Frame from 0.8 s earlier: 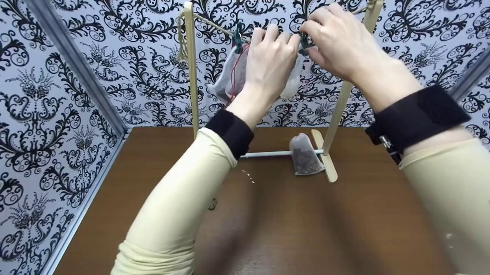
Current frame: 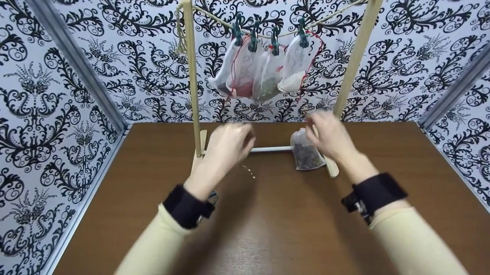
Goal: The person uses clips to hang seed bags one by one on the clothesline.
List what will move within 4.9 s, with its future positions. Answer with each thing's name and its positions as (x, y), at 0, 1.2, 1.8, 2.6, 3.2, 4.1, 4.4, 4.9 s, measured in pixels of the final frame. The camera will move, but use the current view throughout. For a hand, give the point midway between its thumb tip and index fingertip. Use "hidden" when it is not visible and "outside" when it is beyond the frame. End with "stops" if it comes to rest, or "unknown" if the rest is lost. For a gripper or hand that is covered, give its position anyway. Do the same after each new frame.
mesh bag of dark brown seeds: (306, 151) (261, 190) (258, 197) (263, 205) (264, 205) (261, 199) (253, 193) (239, 180)
dark green clip: (213, 199) (225, 183) (239, 179) (267, 188) (279, 185) (289, 185) (285, 187) (277, 183)
left hand: (254, 139) (229, 188) (249, 181) (272, 184) (274, 188) (252, 183) (250, 177) (238, 166)
right hand: (307, 126) (265, 202) (265, 198) (271, 191) (278, 186) (295, 185) (292, 187) (286, 181)

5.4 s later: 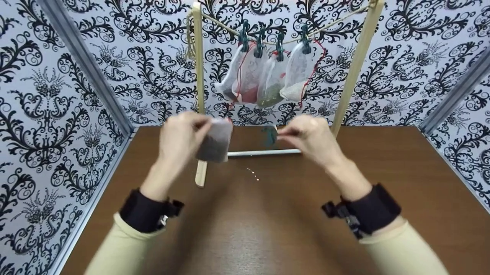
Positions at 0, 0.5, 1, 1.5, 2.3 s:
mesh bag of dark brown seeds: (215, 141) (208, 85) (213, 65) (220, 61) (221, 75)
dark green clip: (269, 135) (249, 86) (246, 21) (235, 27) (233, 40)
left hand: (212, 123) (202, 63) (209, 35) (219, 31) (225, 50)
right hand: (281, 138) (262, 85) (256, 20) (242, 27) (237, 44)

